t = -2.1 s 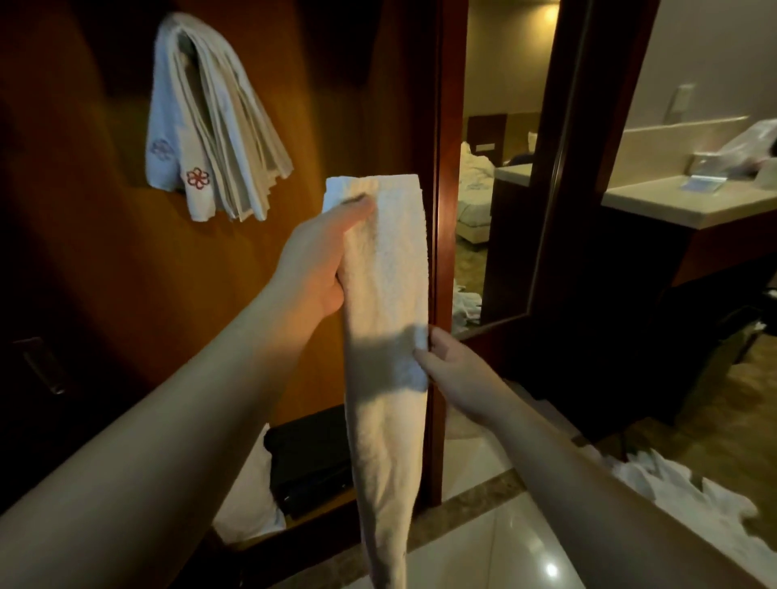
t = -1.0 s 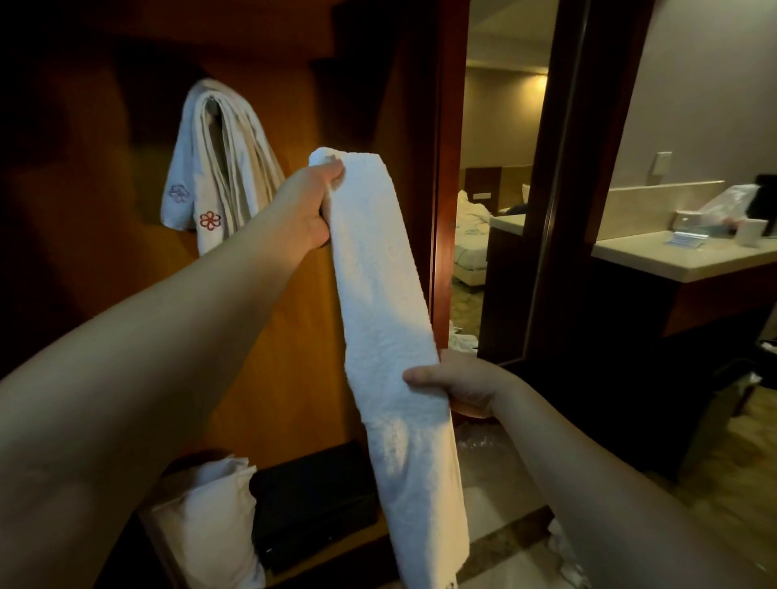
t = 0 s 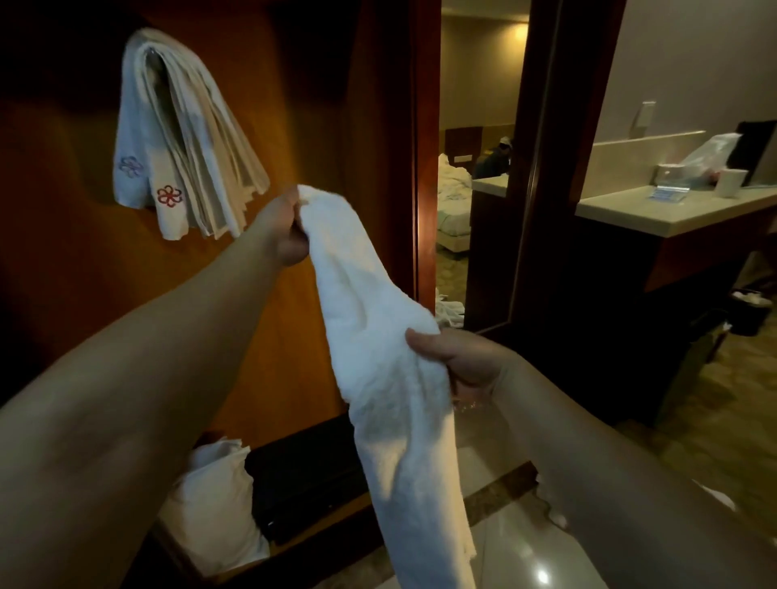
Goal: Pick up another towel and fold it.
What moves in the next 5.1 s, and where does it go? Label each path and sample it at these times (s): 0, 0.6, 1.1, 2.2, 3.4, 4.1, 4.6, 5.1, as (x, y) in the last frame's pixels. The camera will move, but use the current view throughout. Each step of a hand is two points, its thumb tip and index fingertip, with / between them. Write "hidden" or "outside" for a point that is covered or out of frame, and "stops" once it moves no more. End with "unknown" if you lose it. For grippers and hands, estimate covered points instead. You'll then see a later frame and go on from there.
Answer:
white towel with blue flower logo: (388, 358) (403, 259) (405, 211) (406, 226) (397, 258) (402, 245) (351, 205) (234, 156)
left hand: (307, 192)/(322, 208) (377, 281)/(369, 264) (426, 283)/(381, 237) (379, 319)/(389, 312) (247, 332)/(254, 308) (277, 384)/(269, 354) (318, 343)/(313, 340) (245, 190)/(308, 199)
right hand: (404, 344)/(380, 352) (423, 229)/(423, 244) (375, 206)/(385, 248) (411, 194)/(417, 209) (466, 221)/(462, 224) (451, 218)/(436, 224) (381, 166)/(387, 181) (274, 95)/(285, 133)

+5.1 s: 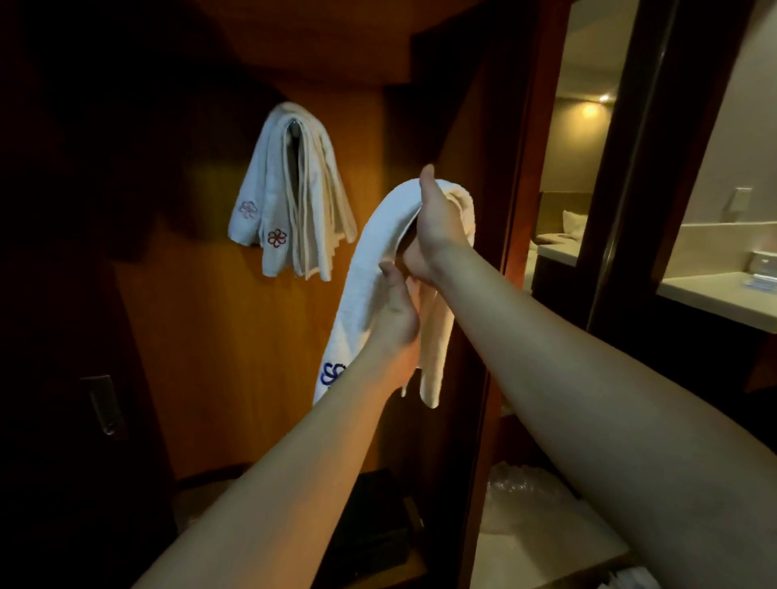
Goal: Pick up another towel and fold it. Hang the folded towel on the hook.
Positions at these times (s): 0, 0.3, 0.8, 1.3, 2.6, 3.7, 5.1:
white towel with blue flower logo: (388, 225) (335, 170) (279, 129) (286, 96) (288, 105) (241, 141) hidden
left hand: (392, 255)/(425, 262) (314, 197)/(340, 204) (223, 115)/(269, 138) (223, 72)/(265, 103) (240, 97)/(270, 117) (249, 235)/(257, 242) outside
right hand: (417, 171)/(408, 201) (367, 122)/(361, 154) (325, 104)/(328, 128) (339, 77)/(316, 111) (324, 94)/(303, 113) (352, 231)/(353, 251) outside

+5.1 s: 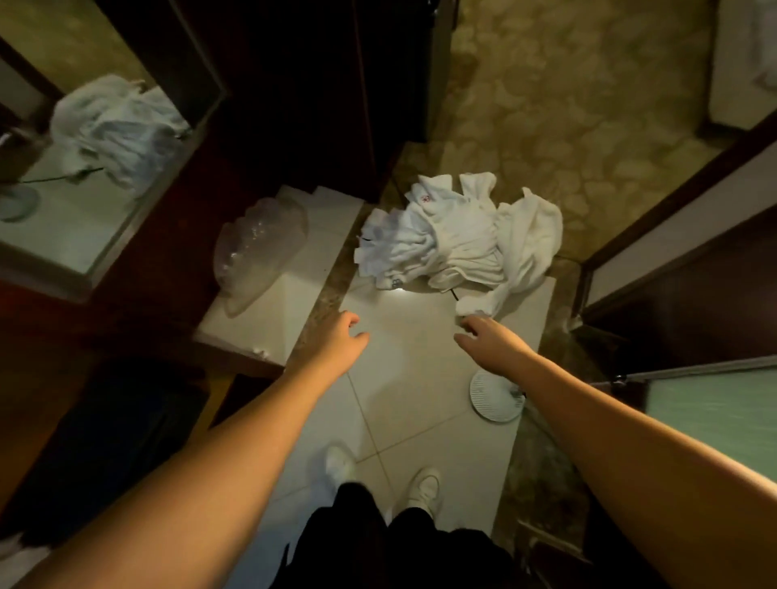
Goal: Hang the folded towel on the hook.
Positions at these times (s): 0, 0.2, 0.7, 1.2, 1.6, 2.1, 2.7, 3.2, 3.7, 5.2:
white towel with blue flower logo and label: (524, 249) (524, 249) (524, 249) (524, 249) (508, 274) (507, 266) (503, 227) (515, 175) (507, 113) (65, 561)
left hand: (365, 331)/(355, 317) (395, 304)/(386, 294) (424, 264)/(420, 262) (449, 302)/(444, 302) (462, 316)/(458, 317) (459, 280)/(460, 281) (489, 222)/(488, 223) (496, 113)/(500, 113) outside outside
right hand: (454, 335)/(459, 326) (474, 322)/(478, 320) (480, 299)/(484, 305) (481, 316)/(481, 321) (471, 322)/(470, 328) (472, 307)/(469, 309) (497, 239)/(497, 234) (550, 151)/(544, 157) outside unknown

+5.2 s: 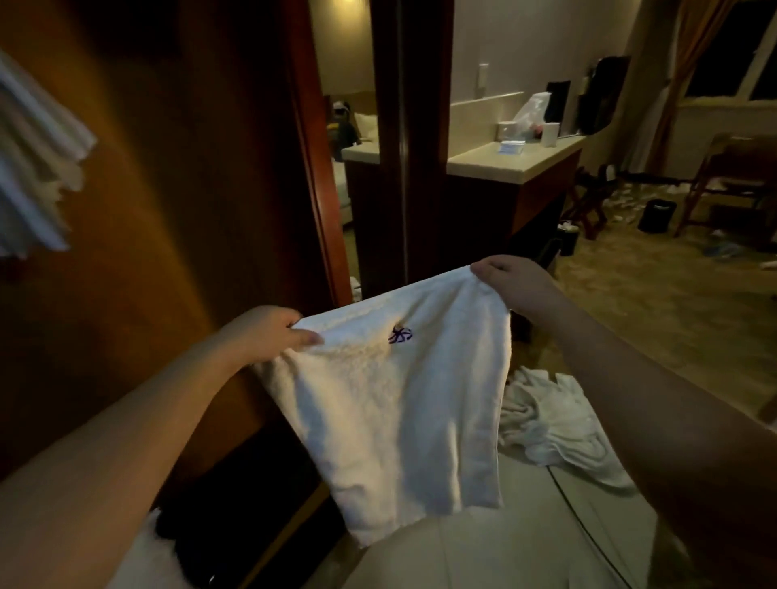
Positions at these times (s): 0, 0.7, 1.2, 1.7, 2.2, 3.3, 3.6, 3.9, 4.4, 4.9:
white towel with blue flower logo and label: (407, 407) (273, 522) (226, 563) (245, 580) (246, 562) (188, 539) (217, 499) (236, 509) (245, 540) (245, 531)
left hand: (323, 337)/(296, 337) (47, 409)/(70, 407) (91, 437)/(114, 426) (110, 445)/(166, 432) (88, 443)/(159, 422) outside/(15, 409) outside/(4, 419) outside/(12, 418) outside (2, 422)/(29, 417)
right hand: (474, 260)/(467, 270) (356, 310)/(359, 324) (250, 412)/(214, 426) (190, 457)/(173, 458) (103, 442)/(161, 434) (236, 376)/(255, 379) (255, 342)/(249, 349) (276, 335)/(257, 352) (275, 330)/(257, 358) (297, 348)/(309, 372)

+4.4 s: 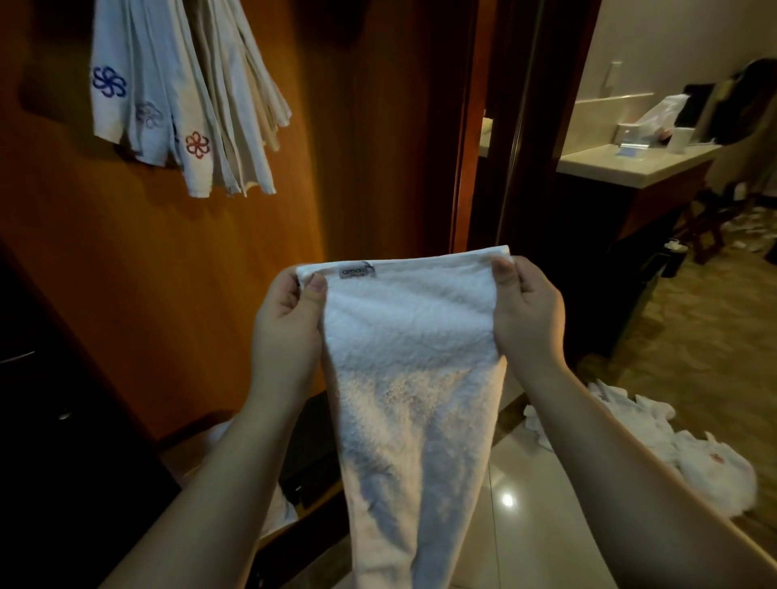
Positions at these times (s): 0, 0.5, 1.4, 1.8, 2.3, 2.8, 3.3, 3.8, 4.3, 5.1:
white towel with blue flower logo and label: (413, 413) (410, 408) (404, 454) (407, 445) (408, 446) (416, 440) (434, 375) (395, 355) (392, 338) (402, 319)
left hand: (320, 272)/(339, 272) (330, 277)/(350, 275) (346, 357)/(360, 354) (401, 379)/(407, 366) (407, 346)/(416, 327) (401, 313)/(418, 310) (427, 264)/(430, 257) (401, 208)/(401, 208) (381, 175)/(383, 176) (379, 148)/(386, 158)
right hand: (503, 247)/(479, 267) (509, 265)/(492, 293) (442, 346)/(424, 372) (413, 369)/(384, 364) (395, 377)/(393, 359) (415, 339)/(398, 324) (439, 253)/(406, 214) (409, 322)/(404, 311) (418, 297)/(414, 299) (431, 271)/(426, 256)

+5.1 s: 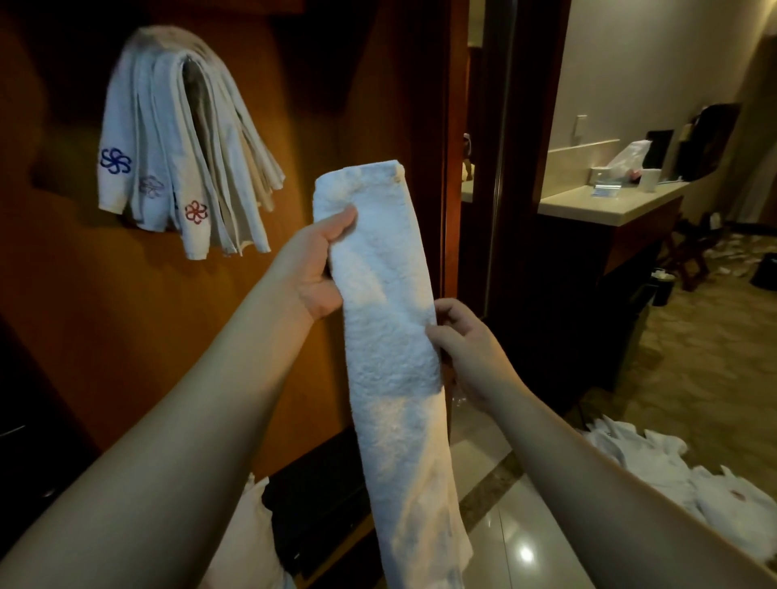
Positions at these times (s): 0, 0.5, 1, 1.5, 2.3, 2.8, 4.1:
white towel with blue flower logo and label: (393, 376) (384, 375) (395, 383) (409, 402) (403, 312) (400, 266) (391, 290)
left hand: (364, 218)/(371, 224) (365, 211)/(361, 220) (360, 211)/(349, 223) (346, 266)/(355, 277) (385, 328)/(377, 315) (385, 313)/(374, 287) (341, 362)/(341, 358)
right hand: (419, 327)/(413, 313) (383, 374)/(377, 359) (407, 378)/(383, 382) (416, 372)/(386, 387) (426, 228)/(398, 249) (392, 199)/(394, 237) (387, 225)/(409, 252)

